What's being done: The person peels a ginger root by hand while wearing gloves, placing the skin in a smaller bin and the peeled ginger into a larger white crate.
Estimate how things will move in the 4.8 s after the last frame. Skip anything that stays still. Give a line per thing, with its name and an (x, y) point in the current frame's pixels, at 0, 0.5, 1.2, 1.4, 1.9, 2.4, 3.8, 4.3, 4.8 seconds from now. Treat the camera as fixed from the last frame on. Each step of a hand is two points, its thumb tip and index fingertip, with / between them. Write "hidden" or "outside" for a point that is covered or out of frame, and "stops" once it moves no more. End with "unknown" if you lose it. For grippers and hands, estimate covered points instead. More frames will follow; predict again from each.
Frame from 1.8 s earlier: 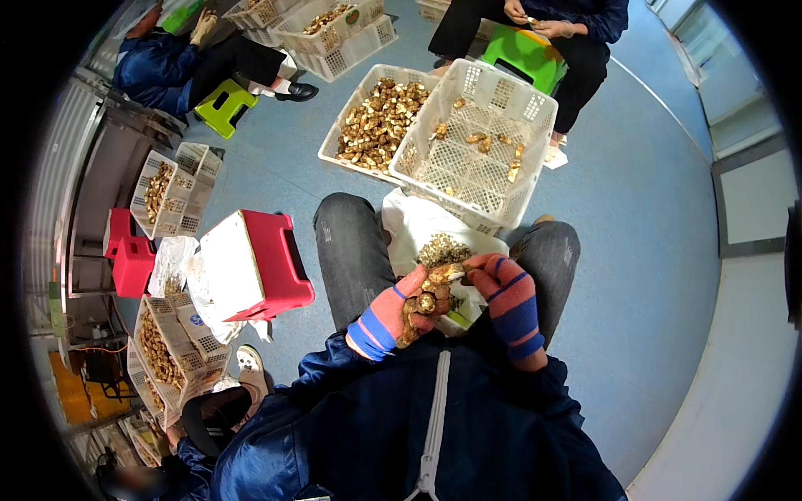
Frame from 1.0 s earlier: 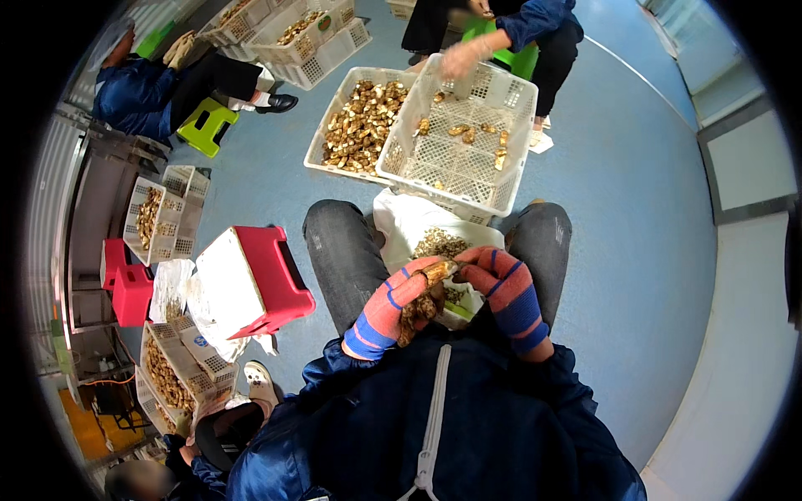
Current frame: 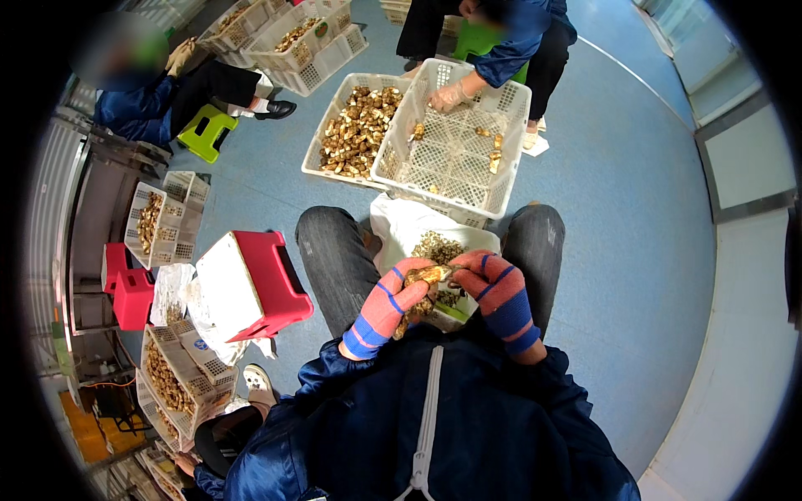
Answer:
knobby ginger root bunch: (421, 288) (428, 285) (424, 300) (424, 301) (428, 284) (429, 279) (453, 279) (425, 266) (430, 270)
small peeling knife: (452, 269) (454, 277) (456, 279) (457, 284) (459, 276) (455, 277) (464, 275) (453, 262) (472, 275)
left hand: (427, 286)/(431, 267) (430, 293)/(435, 268) (423, 276)/(435, 272) (424, 275)/(439, 274) (430, 283)/(429, 269) (433, 288)/(429, 265) (436, 293)/(441, 283) (426, 257)/(423, 237) (429, 275)/(428, 245)
right hand: (456, 280)/(457, 270) (461, 282)/(456, 277) (461, 289)/(460, 278) (462, 290)/(459, 279) (458, 291)/(463, 278) (457, 286)/(455, 272) (472, 279)/(462, 273) (458, 284)/(470, 285) (476, 284)/(487, 289)

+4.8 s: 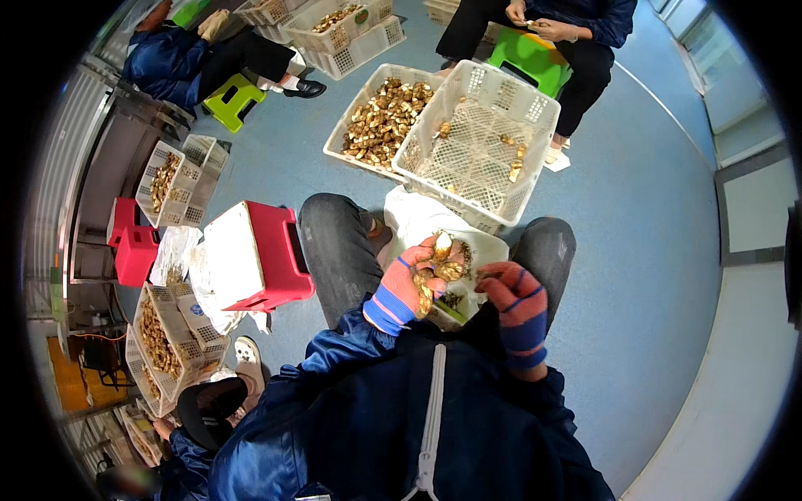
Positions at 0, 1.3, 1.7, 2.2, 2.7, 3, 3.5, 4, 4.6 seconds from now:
knobby ginger root bunch: (437, 266) (446, 268) (433, 291) (434, 292) (442, 277) (440, 275) (453, 280) (446, 277) (394, 148)
left hand: (436, 270)/(439, 240) (446, 277)/(452, 259) (440, 295)/(449, 273) (438, 290)/(447, 279) (443, 277)/(450, 264) (441, 282)/(447, 263) (437, 286)/(449, 273) (448, 289)/(454, 270) (373, 126)/(393, 127)
right hand: (482, 285)/(492, 292) (472, 279)/(484, 280) (471, 284)/(475, 275) (470, 283)/(472, 269) (472, 279)/(472, 266) (480, 277)/(477, 268) (479, 284)/(468, 276) (483, 281)/(475, 269) (491, 284)/(483, 279)

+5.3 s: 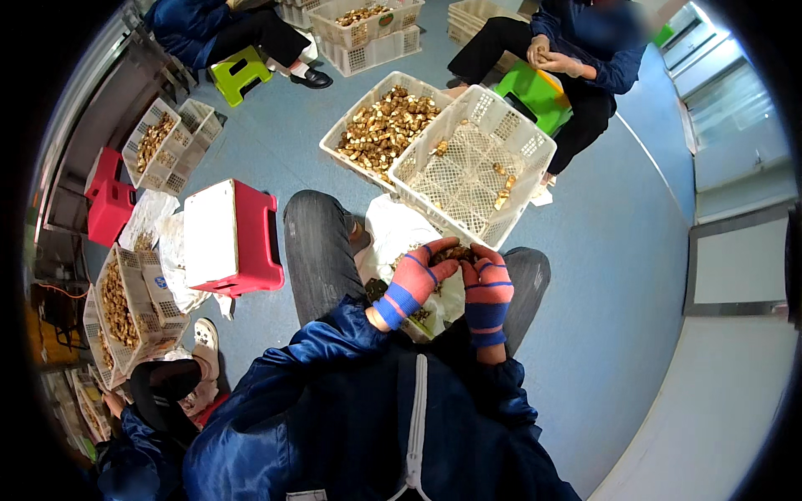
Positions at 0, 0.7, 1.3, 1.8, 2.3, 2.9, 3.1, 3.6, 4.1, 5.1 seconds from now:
knobby ginger root bunch: (454, 256) (446, 267) (442, 272) (438, 277) (443, 280) (439, 283) (438, 286) (439, 290) (444, 293) (395, 204)
small peeling knife: (462, 288) (463, 271) (455, 271) (459, 272) (456, 280) (459, 289) (458, 287) (459, 292) (456, 292) hidden
left hand: (452, 264)/(454, 242) (434, 257)/(441, 259) (433, 263)/(439, 261) (438, 292)/(442, 261) (437, 282)/(446, 263) (441, 294)/(443, 271) (440, 297)/(442, 273) (439, 299)/(443, 281) (432, 298)/(451, 284) (387, 180)/(399, 184)
right hand: (466, 263)/(475, 268) (455, 276)/(464, 277) (455, 279)/(457, 271) (458, 280)/(463, 267) (452, 289)/(468, 292) (452, 294)/(465, 292) (454, 298)/(465, 294) (455, 301)/(458, 289) (455, 302)/(456, 294) (449, 284)/(447, 288)

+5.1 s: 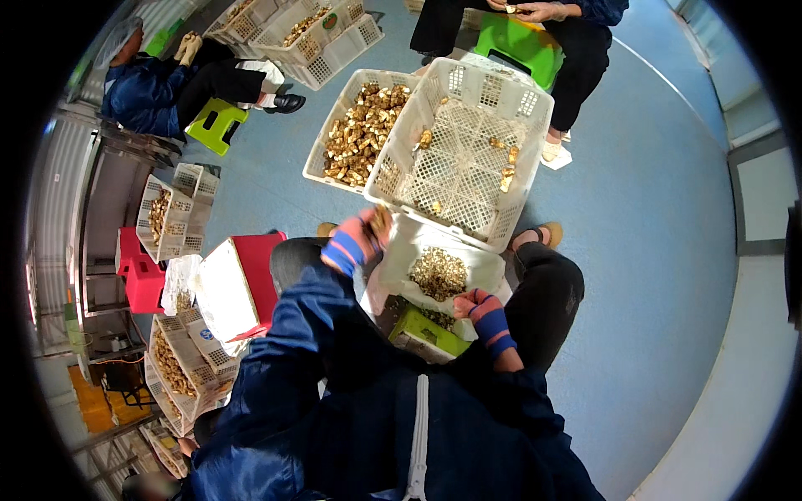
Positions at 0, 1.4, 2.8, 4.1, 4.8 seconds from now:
short brown ginger root: (425, 139) (426, 144) (436, 259) (410, 313) (397, 324)
left hand: (364, 204)/(379, 203) (429, 163)/(430, 153) (415, 269)/(429, 255) (392, 323)/(407, 310) (398, 336)/(402, 314)
right hand: (456, 299)/(457, 301) (460, 310)/(462, 310) (449, 263)/(445, 246) (414, 331)/(414, 324) (424, 331)/(429, 330)

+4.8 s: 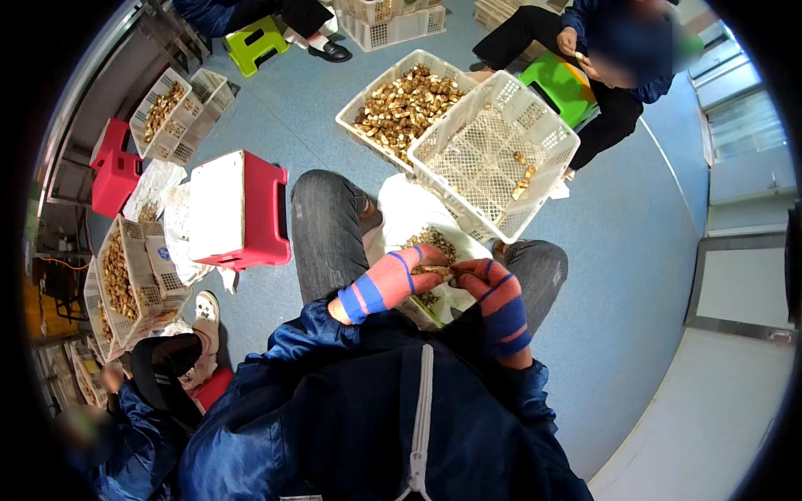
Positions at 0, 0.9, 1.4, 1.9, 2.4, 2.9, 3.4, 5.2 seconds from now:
left hand: (440, 278)/(446, 261) (438, 282)/(448, 253) (439, 281)/(450, 258) (438, 281)/(448, 257) (442, 293)/(451, 266) (443, 290)/(456, 265) (440, 293)/(449, 271) (447, 125)/(455, 133)
right hand: (461, 282)/(467, 281) (468, 280)/(465, 269) (457, 283)/(460, 273) (467, 280)/(465, 268) (461, 289)/(465, 276) (462, 283)/(465, 273) (458, 288)/(457, 278) (446, 278)/(450, 280)

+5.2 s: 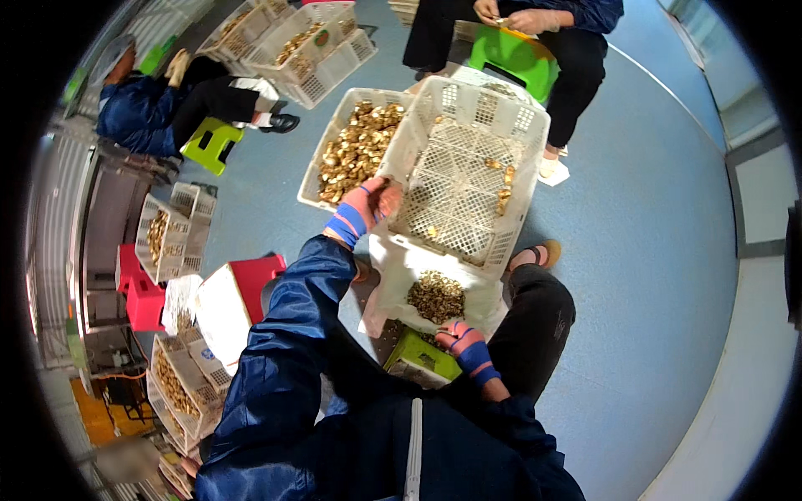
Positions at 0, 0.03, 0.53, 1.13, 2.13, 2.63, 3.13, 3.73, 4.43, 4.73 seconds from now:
long pale ginger root: (504, 199) (504, 199) (503, 190) (460, 215) (365, 363) (368, 375) (377, 370) (373, 376) (387, 337) (410, 323)
small peeling knife: hidden hidden hidden hidden (402, 347) (401, 353) (407, 347) (405, 350) (438, 324) (432, 309)
left hand: (380, 178)/(393, 182) (393, 181)/(406, 185) (499, 202)/(508, 193) (448, 216)/(463, 209) (379, 366)/(386, 337) (369, 367)/(391, 345) (380, 363)/(391, 338) (372, 352)/(398, 338) (395, 339)/(395, 310) (403, 324)/(409, 302)
right hand: (436, 336)/(444, 333) (436, 337)/(443, 334) (446, 344)/(449, 338) (454, 334)/(455, 331) (410, 357)/(407, 341) (410, 365)/(405, 345) (416, 357)/(413, 342) (413, 364)/(415, 350) (442, 332)/(438, 315) (440, 315)/(435, 305)

